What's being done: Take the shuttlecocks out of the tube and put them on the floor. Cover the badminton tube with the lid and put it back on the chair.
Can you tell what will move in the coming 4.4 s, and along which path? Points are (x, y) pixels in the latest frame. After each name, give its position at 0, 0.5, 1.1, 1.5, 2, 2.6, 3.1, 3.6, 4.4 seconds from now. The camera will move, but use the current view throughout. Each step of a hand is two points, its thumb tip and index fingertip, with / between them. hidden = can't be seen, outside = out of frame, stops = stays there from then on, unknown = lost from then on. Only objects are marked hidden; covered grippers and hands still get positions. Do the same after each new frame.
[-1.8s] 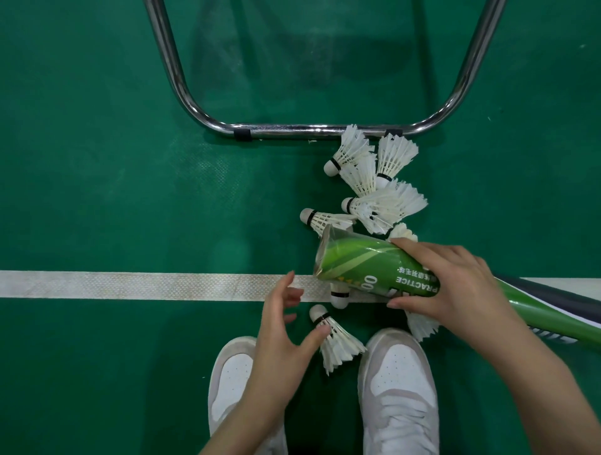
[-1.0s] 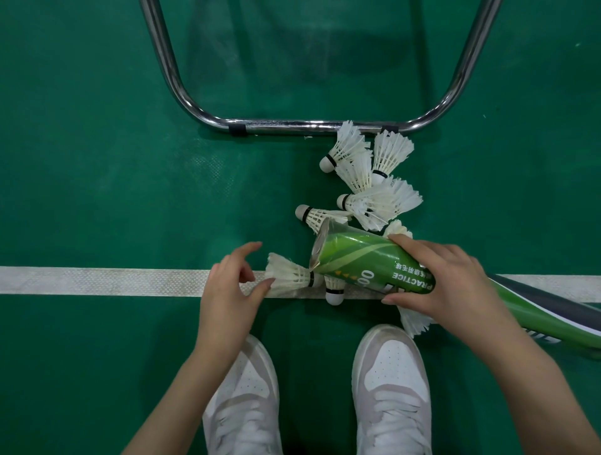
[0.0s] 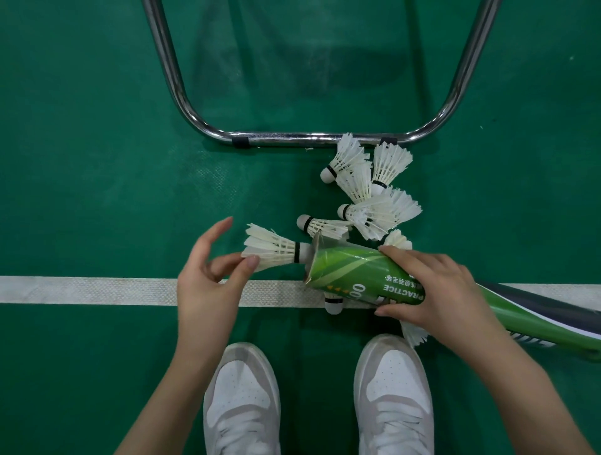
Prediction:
green shuttlecock tube: (445, 291) (447, 290) (445, 292) (444, 292) (442, 293) (482, 136) hidden hidden hidden
white feather shuttlecock: (275, 250) (301, 253) hidden hidden hidden hidden hidden hidden hidden
left hand: (258, 256)/(236, 216) (301, 268)/(278, 217) (337, 294)/(316, 223) (334, 286)/(303, 213) (329, 284)/(313, 210) (387, 97)/outside unknown
right hand: (372, 316)/(376, 247) (364, 317)/(367, 248) (366, 321)/(367, 253) (363, 319)/(365, 250) (360, 319)/(361, 249) (395, 200)/(421, 60) unknown

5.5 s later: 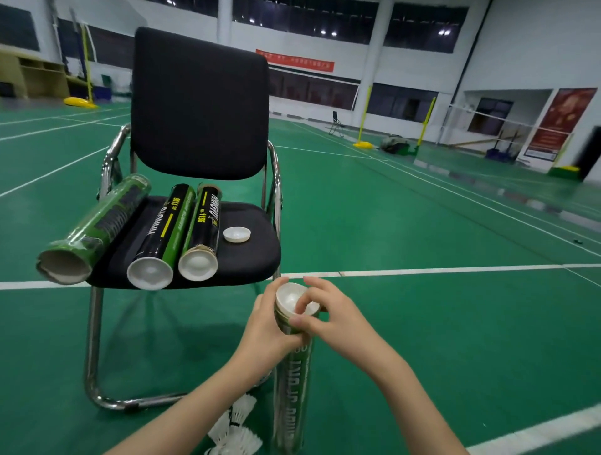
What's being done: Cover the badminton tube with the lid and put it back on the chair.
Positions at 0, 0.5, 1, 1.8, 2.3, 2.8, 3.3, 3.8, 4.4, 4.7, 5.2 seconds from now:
green shuttlecock tube: (292, 375) (298, 391) (296, 393) (298, 398) (301, 401) (296, 404) (293, 411) (298, 427) (326, 285) (201, 187) (76, 191)
white plastic tube lid: (297, 299) (306, 324) (306, 331) (308, 339) (313, 345) (307, 351) (304, 356) (309, 362) (324, 273) (236, 232) (115, 237)
left hand: (307, 332)/(291, 277) (316, 360)/(305, 307) (317, 364)/(306, 307) (323, 369)/(311, 316) (316, 350)/(311, 321) (294, 346)/(303, 328) (292, 350)/(283, 315) (302, 362)/(302, 348) (316, 286)/(308, 245) (232, 250)/(218, 198) (115, 249)/(107, 214)
right hand: (289, 319)/(296, 313) (294, 330)/(299, 303) (295, 337)/(300, 304) (298, 345)/(301, 316) (301, 352)/(303, 323) (303, 359)/(301, 327) (304, 361)/(315, 332) (307, 368)/(310, 349) (317, 285)/(340, 249) (233, 253)/(253, 201) (118, 256)/(109, 208)

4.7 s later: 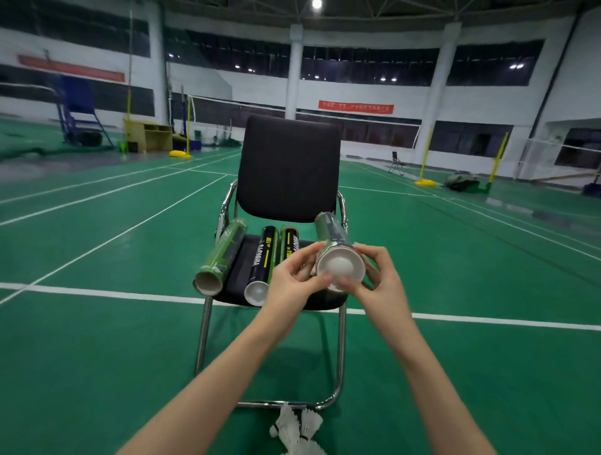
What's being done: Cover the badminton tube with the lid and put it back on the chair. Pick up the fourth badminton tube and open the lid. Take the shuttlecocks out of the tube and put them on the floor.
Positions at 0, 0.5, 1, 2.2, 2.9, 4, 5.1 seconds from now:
green shuttlecock tube: (334, 246) (248, 240) (239, 251) (235, 256) (234, 254) (252, 235) (252, 235)
green shuttlecock tube: (222, 254) (222, 254) (222, 254) (222, 251) (213, 249) (326, 256) (343, 440)
white plastic tube lid: (340, 268) (263, 270) (247, 281) (241, 290) (237, 289) hidden (230, 283)
black and green shuttlecock tube: (264, 263) (264, 263) (267, 250) (272, 257) (269, 253) stops
black and green shuttlecock tube: (289, 244) (289, 244) (285, 258) (280, 258) (280, 245) stops
left hand: (333, 279)/(326, 247) (251, 274)/(250, 252) (235, 276)/(235, 259) (222, 285)/(222, 274) (205, 291)/(206, 278) (264, 278)/(266, 262) (281, 408)/(282, 383)
right hand: (335, 281)/(349, 250) (254, 278)/(254, 248) (239, 282)/(245, 257) (241, 279)/(244, 266) (237, 269)/(240, 257) (300, 277)/(304, 237) (308, 450)/(312, 404)

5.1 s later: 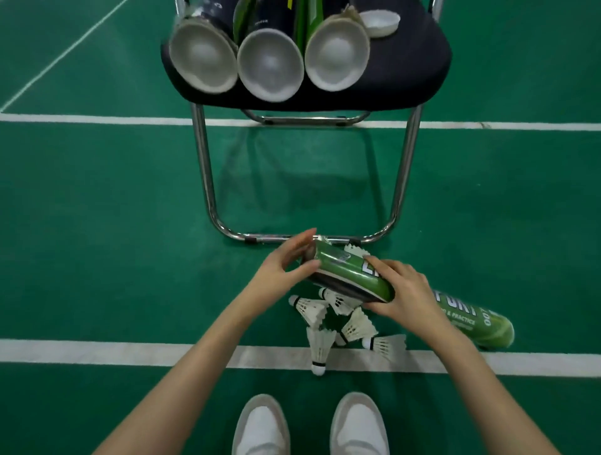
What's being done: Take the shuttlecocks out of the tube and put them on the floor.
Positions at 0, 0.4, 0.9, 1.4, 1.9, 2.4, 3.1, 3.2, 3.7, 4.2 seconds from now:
green shuttlecock tube: (408, 293) (402, 310) (410, 329) (406, 332) (408, 334) (402, 331) (393, 327) (393, 328) (394, 327) (406, 331)
white feather shuttlecock: (309, 309) (309, 309) (313, 311) (298, 295) (291, 278) (307, 287) hidden hidden hidden hidden
left hand: (322, 262)/(321, 229) (304, 287)/(299, 268) (293, 317)/(322, 313) (295, 309)/(299, 299) (285, 276)/(284, 278) (306, 285)/(304, 288) (332, 315)/(328, 304) (333, 315)/(329, 305) (330, 312)/(329, 299) (314, 334)/(311, 311)
right hand: (360, 301)/(365, 251) (360, 312)/(368, 267) (367, 332)/(374, 284) (366, 337)/(373, 289) (366, 338)/(372, 290) (359, 338)/(363, 289) (353, 342)/(355, 292) (354, 341)/(355, 291) (353, 340)/(354, 290) (362, 341)/(367, 289)

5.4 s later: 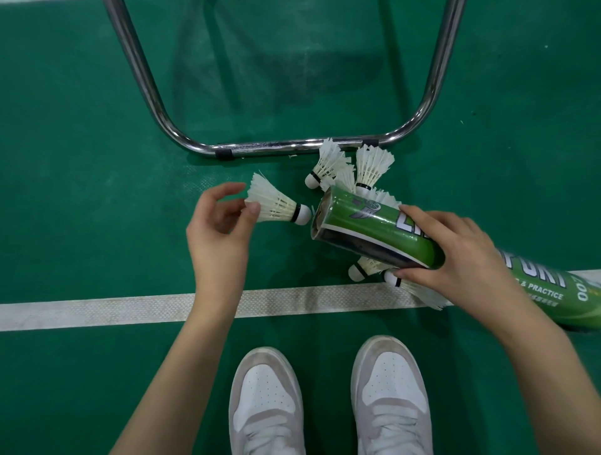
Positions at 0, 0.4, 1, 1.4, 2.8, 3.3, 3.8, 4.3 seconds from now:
green shuttlecock tube: (455, 257) (458, 259) (456, 260) (455, 260) (508, 283) (509, 283) (507, 283) (503, 282)
white feather shuttlecock: (276, 203) (306, 210) hidden hidden hidden hidden hidden hidden
white feather shuttlecock: hidden hidden hidden hidden (353, 225) (345, 206) (327, 196) (334, 204)
left hand: (257, 203)/(246, 187) (296, 218)/(293, 204) (330, 232)/(338, 226) (353, 245)/(353, 231) (342, 234)/(361, 210) (314, 214)/(340, 201) (319, 214)/(318, 213) (316, 212)/(320, 214)
right hand: (394, 276)/(399, 204) (391, 277)/(396, 207) (388, 278)/(391, 207) (385, 282)/(387, 210) (439, 292)/(451, 223) (438, 291)/(450, 223) (436, 292)/(447, 224) (432, 291)/(443, 224)

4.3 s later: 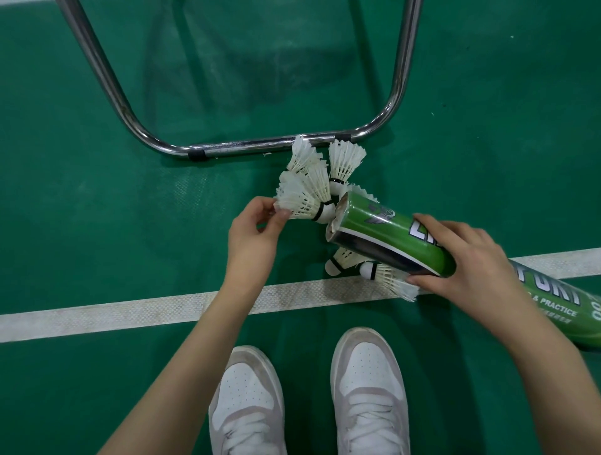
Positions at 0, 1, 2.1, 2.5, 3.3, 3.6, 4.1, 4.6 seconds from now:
green shuttlecock tube: (470, 268) (466, 269) (457, 267) (461, 268) (485, 273) (485, 274) (482, 274) (469, 275)
white feather shuttlecock: (303, 200) (326, 213) hidden hidden hidden hidden hidden hidden
white feather shuttlecock: (346, 260) (346, 260) (346, 260) (346, 260) (353, 258) (349, 262) (315, 260) (294, 228)
left hand: (286, 208)/(289, 210) (327, 235)/(334, 230) (347, 253)/(355, 240) (346, 251)/(345, 233) (348, 270)/(349, 241) (344, 280)/(341, 225) (311, 259)/(301, 254) (287, 224)/(286, 233)
right hand: (404, 281)/(412, 215) (397, 282)/(403, 215) (389, 285)/(394, 216) (394, 282)/(399, 215) (417, 282)/(427, 216) (417, 281)/(427, 216) (416, 284)/(426, 217) (405, 286)/(410, 220)

